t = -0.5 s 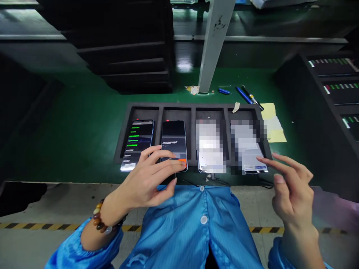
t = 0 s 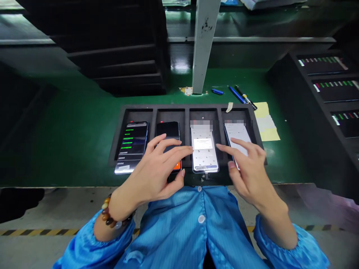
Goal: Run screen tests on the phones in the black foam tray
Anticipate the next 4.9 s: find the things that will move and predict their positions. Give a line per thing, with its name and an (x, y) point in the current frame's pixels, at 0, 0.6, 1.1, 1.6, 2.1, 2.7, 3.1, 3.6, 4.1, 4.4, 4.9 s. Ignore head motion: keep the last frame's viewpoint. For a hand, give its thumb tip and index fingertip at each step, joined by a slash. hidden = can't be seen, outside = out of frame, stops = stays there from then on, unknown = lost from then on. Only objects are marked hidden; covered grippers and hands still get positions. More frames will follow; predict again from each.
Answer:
short black USB cable: hidden (253, 180) (253, 180) (253, 180) (253, 180) (253, 180) (256, 181) (259, 182) (198, 220) (148, 203) (135, 193)
left hand: (180, 170)/(194, 153) (166, 164)/(177, 153) (151, 172)/(161, 167) (161, 181)/(173, 173) (159, 183)/(171, 172) (169, 169)/(174, 153) (173, 178)/(178, 171) (211, 181)/(204, 184) (139, 159)/(136, 140) (130, 146)/(124, 123) (126, 142)/(121, 124)
right hand: (232, 162)/(219, 148) (273, 165)/(261, 152) (252, 166)/(250, 153) (255, 167)/(255, 153) (258, 166)/(260, 152) (260, 165)/(260, 151) (249, 179)/(258, 177) (247, 176)/(251, 176) (194, 236)/(187, 219) (142, 214)/(148, 214) (128, 202)/(139, 201)

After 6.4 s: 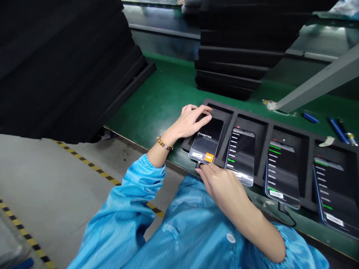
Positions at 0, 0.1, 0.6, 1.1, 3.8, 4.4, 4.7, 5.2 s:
short black USB cable: (199, 165) (199, 164) (215, 177) stops
short black USB cable: (287, 214) (287, 214) (287, 214) (282, 207) outside stops
short black USB cable: (241, 191) (241, 191) (241, 191) (238, 189) outside stops
left hand: (211, 118)/(213, 112) (211, 118)/(212, 113) (206, 131)/(209, 124) (242, 185)/(248, 188) (222, 145)/(232, 133) (231, 154)/(247, 141) (232, 156)/(247, 144) (245, 155)/(260, 148)
right hand: (199, 170)/(205, 176) (199, 169)/(204, 175) (289, 198)/(296, 198) (279, 203)/(282, 213) outside outside outside (333, 199)/(307, 173)

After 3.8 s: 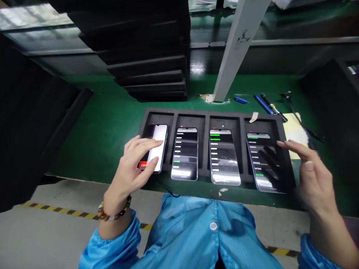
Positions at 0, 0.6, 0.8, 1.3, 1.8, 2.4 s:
left hand: (157, 159)/(162, 144) (168, 165)/(177, 148) (171, 166)/(180, 149) (175, 164)/(186, 152) (139, 154)/(145, 146) (165, 174)/(175, 167)
right hand: (302, 161)/(285, 145) (297, 170)/(284, 149) (294, 170)/(283, 150) (248, 178)/(231, 160) unknown

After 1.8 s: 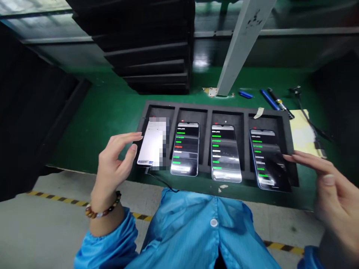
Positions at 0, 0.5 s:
left hand: (136, 148)/(143, 140) (163, 169)/(174, 162)

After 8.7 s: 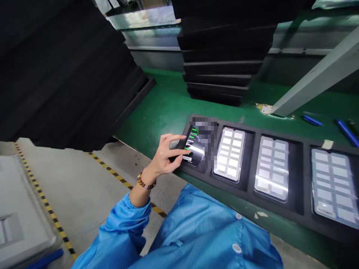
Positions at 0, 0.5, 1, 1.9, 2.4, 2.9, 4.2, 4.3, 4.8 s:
left hand: (181, 155)/(189, 153) (183, 157)/(193, 152) (188, 137)/(193, 128) (195, 145)/(197, 132) (190, 161)/(193, 148) (184, 175)/(188, 165) (202, 152)/(213, 143) (204, 147)/(215, 136) (196, 134)/(202, 126)

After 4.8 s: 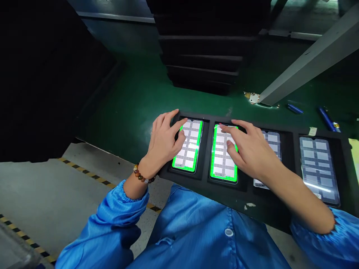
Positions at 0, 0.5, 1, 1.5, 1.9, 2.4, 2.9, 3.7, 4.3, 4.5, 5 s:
left hand: (181, 131)/(188, 120) (184, 131)/(190, 121) (182, 153)/(191, 143) (176, 176)/(187, 168) (176, 170)/(185, 161) (183, 171)/(193, 160) (175, 169)/(181, 159) (171, 166)/(179, 157) (178, 160)/(186, 149) (173, 155)/(180, 146) (174, 150)/(180, 142)
right hand: (228, 142)/(221, 131) (240, 140)/(232, 130) (235, 167)/(224, 153) (237, 198)/(223, 184) (228, 187)/(215, 173) (248, 180)/(236, 166) (230, 186)/(216, 170) (233, 184)/(219, 172) (237, 175)/(225, 164) (246, 170)/(234, 158) (246, 167)/(236, 155)

